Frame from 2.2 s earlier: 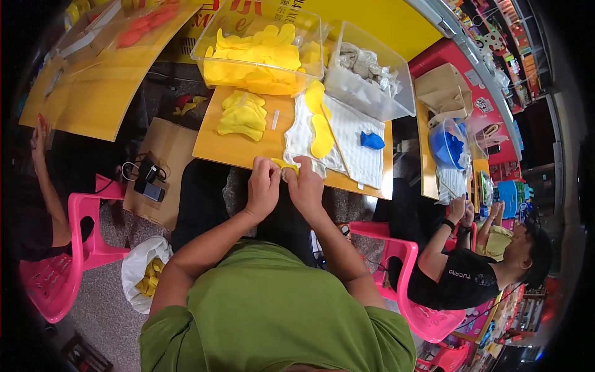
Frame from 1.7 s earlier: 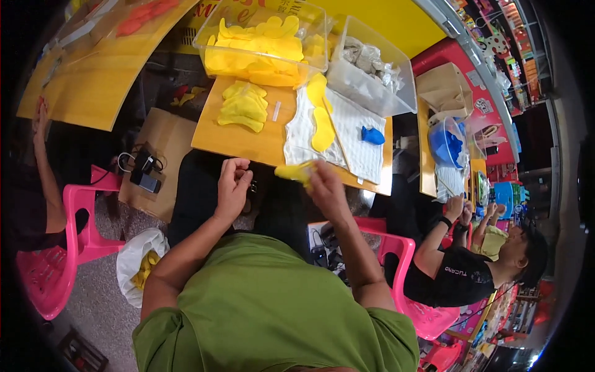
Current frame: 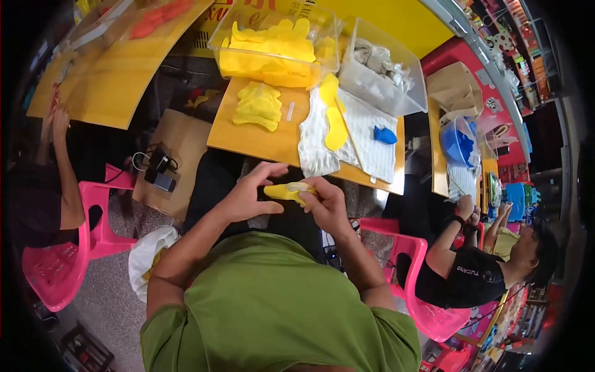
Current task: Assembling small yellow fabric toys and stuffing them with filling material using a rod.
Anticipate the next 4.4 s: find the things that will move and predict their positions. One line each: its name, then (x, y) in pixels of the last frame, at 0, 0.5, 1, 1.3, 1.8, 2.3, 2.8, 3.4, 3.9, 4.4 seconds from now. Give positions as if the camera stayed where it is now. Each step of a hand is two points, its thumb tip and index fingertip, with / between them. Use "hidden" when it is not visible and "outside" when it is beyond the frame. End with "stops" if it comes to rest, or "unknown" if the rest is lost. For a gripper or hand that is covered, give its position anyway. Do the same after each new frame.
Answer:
stuffed yellow fabric banana toy: (288, 192) (288, 187) (292, 188) (291, 189) (289, 190) (290, 190) (293, 185) (295, 179) (287, 181) (285, 171)
left hand: (282, 208)/(285, 167) (289, 195)/(289, 178) (292, 198)/(287, 171) (291, 196)/(295, 174) (287, 202)/(290, 191) (283, 194)/(285, 183) (285, 191)/(287, 173) (282, 177)/(277, 178) (291, 187)/(285, 178) (278, 176)/(276, 175)
right hand: (301, 193)/(297, 188) (296, 201)/(302, 189) (298, 202)/(306, 191) (297, 199)/(303, 192) (293, 198)/(300, 192) (298, 196)/(305, 181) (299, 195)/(298, 187) (306, 189)/(300, 169) (289, 184)/(287, 182) (295, 189)/(292, 175)

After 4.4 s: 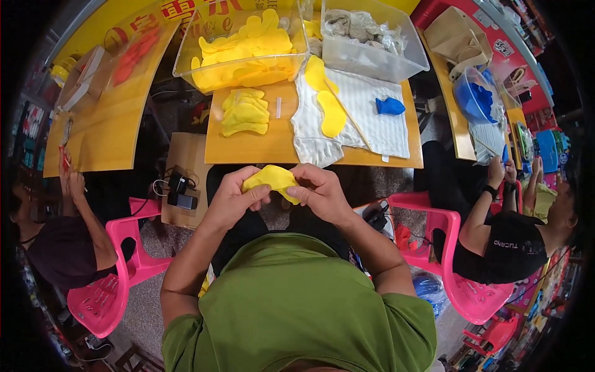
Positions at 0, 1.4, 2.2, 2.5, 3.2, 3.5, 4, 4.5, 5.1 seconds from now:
stuffed yellow fabric banana toy: (272, 179) (286, 176) (300, 170) (295, 168) (255, 96) (249, 93) stops
clear bag of grey filling: hidden hidden hidden hidden hidden (377, 34) (391, 27) (341, 103) (289, 142)
left hand: (268, 184)/(268, 183) (285, 178)/(286, 169) (300, 171)/(292, 166) (302, 170)/(291, 165) (247, 104)/(242, 94) (248, 121)/(248, 109) (252, 141)/(253, 133) (331, 105)/(332, 98) (288, 140)/(289, 124)
right hand: (289, 193)/(284, 179) (297, 179)/(297, 175) (305, 169)/(305, 165) (304, 167)/(305, 163) (351, 102)/(352, 102) (375, 31)/(374, 30) (396, 5)/(398, 8) (351, 83)/(345, 83) (302, 144)/(297, 145)

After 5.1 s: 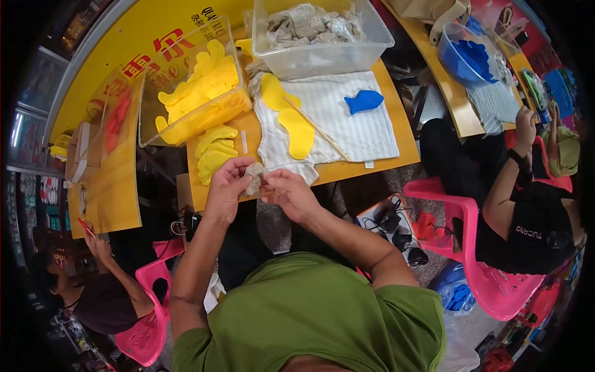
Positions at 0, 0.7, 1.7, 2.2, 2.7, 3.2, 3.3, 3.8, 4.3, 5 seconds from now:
clear bag of grey filling: (255, 179) (258, 190) (267, 162) (268, 173) (273, 162) stops
flat yellow fabric banana shell: (297, 133) (297, 133) (297, 133) (297, 133) (289, 124) (288, 120) (294, 115) (296, 125) (267, 179) (266, 205)
left hand: (254, 178)/(253, 161) (235, 197)/(235, 173) (266, 168)/(267, 149) (257, 165)/(255, 156) (259, 166)/(245, 151) (275, 179)/(274, 176) (280, 184)/(279, 181) (278, 181)/(280, 179) (269, 177)/(272, 180) (274, 198)/(270, 206)
right hand: (272, 176)/(269, 177) (266, 169)/(265, 167) (276, 161)/(277, 158) (286, 178)/(274, 170) (293, 136)/(306, 132) (294, 125)/(301, 122) (296, 122)/(301, 119) (304, 110)/(306, 112) (286, 151)/(287, 158) (281, 190)/(282, 189)

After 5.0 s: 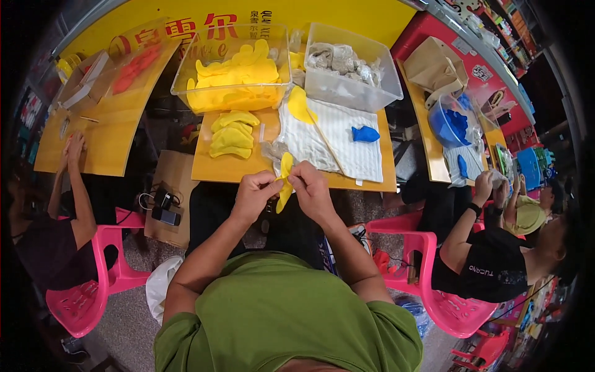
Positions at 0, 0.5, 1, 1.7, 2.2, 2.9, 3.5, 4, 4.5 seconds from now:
flat yellow fabric banana shell: (284, 181) (275, 181) (287, 180) (292, 186) (292, 198) (276, 200) (268, 185) (273, 186) (279, 196)
left hand: (284, 183)/(277, 190) (277, 183)/(272, 181) (267, 182)/(265, 180) (267, 188)/(269, 181) (265, 188)/(276, 185) (256, 200)/(255, 202) (266, 195)/(267, 188) (252, 189)/(251, 187) (259, 201)/(265, 185)
right hand: (292, 177)/(293, 177) (279, 189)/(284, 187) (275, 192)/(282, 190) (276, 191)/(285, 190) (274, 190)/(282, 188) (280, 201)/(283, 206) (272, 199)/(271, 206) (262, 201)/(270, 193) (267, 207)/(272, 203)

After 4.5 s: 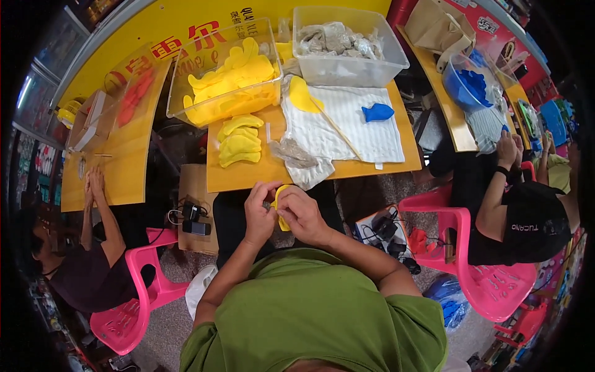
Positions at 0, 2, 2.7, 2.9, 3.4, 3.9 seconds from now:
left hand: (275, 204)/(277, 187) (268, 203)/(268, 201) (279, 205)/(276, 198) (268, 205)/(269, 200) (268, 209)/(269, 203) (261, 206)/(260, 198)
right hand: (282, 210)/(286, 206) (291, 212)/(297, 204) (296, 206)/(299, 204) (311, 204)/(309, 203) (293, 211)/(291, 209) (298, 205)/(297, 198)

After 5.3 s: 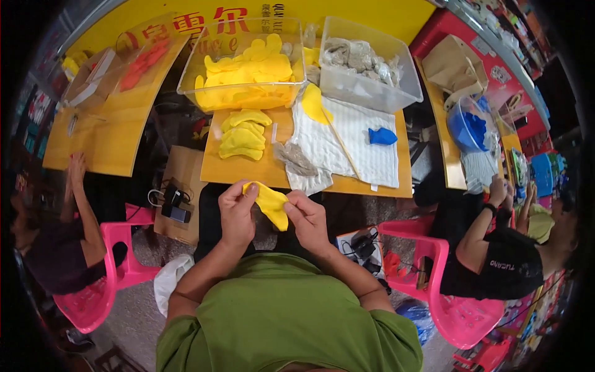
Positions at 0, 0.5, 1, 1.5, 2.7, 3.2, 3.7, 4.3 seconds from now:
flat yellow fabric banana shell: (271, 204) (273, 203) (279, 199) (255, 188) (255, 193) (252, 189) (253, 196) (249, 200)
thin wooden rod: (342, 145) (342, 145) (342, 145) (338, 133) (290, 206) (284, 211) (277, 216) (273, 216)
left hand: (257, 185)/(262, 185) (267, 184)/(272, 184) (280, 188)/(281, 182) (249, 174)/(251, 167) (247, 180)/(252, 177) (243, 182)/(253, 174) (252, 190)/(252, 194) (251, 195)/(248, 199)
right hand: (286, 206)/(285, 208) (276, 215)/(277, 209) (278, 216)/(282, 207) (349, 147)/(353, 147) (309, 215)/(309, 214) unknown

